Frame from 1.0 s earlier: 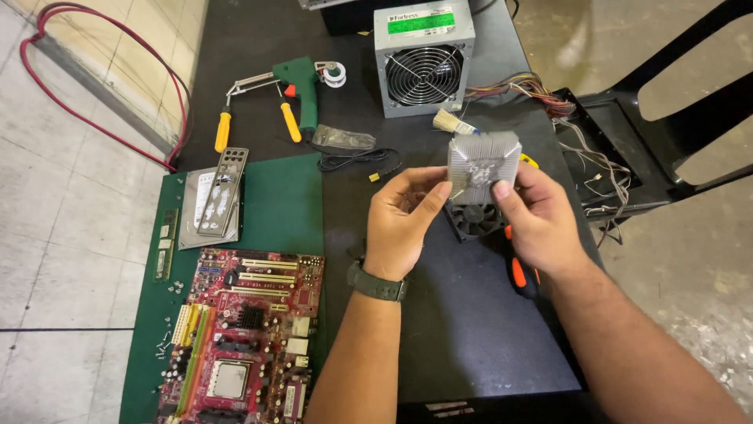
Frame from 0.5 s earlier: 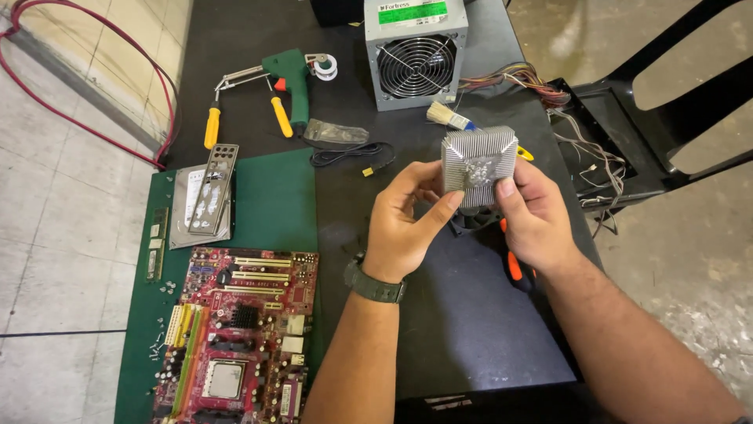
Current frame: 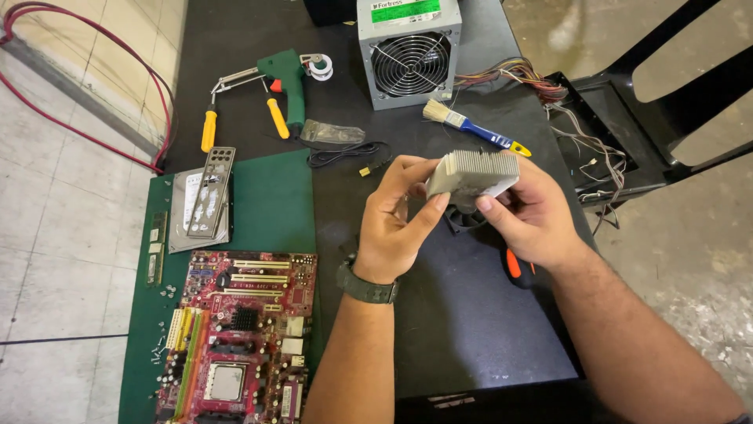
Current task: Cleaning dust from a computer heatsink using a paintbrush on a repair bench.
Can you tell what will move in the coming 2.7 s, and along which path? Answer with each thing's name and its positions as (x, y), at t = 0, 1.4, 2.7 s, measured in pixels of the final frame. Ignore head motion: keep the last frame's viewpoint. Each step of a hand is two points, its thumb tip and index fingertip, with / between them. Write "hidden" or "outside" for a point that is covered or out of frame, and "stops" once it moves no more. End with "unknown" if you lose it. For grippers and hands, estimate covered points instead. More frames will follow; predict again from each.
silver finned aluminum heatsink: (473, 177) (468, 184) (454, 182)
left hand: (447, 195)/(444, 161) (472, 229)/(436, 137) (420, 194)/(423, 152)
right hand: (477, 197)/(472, 176) (476, 207)/(497, 129) (486, 204)/(463, 155)

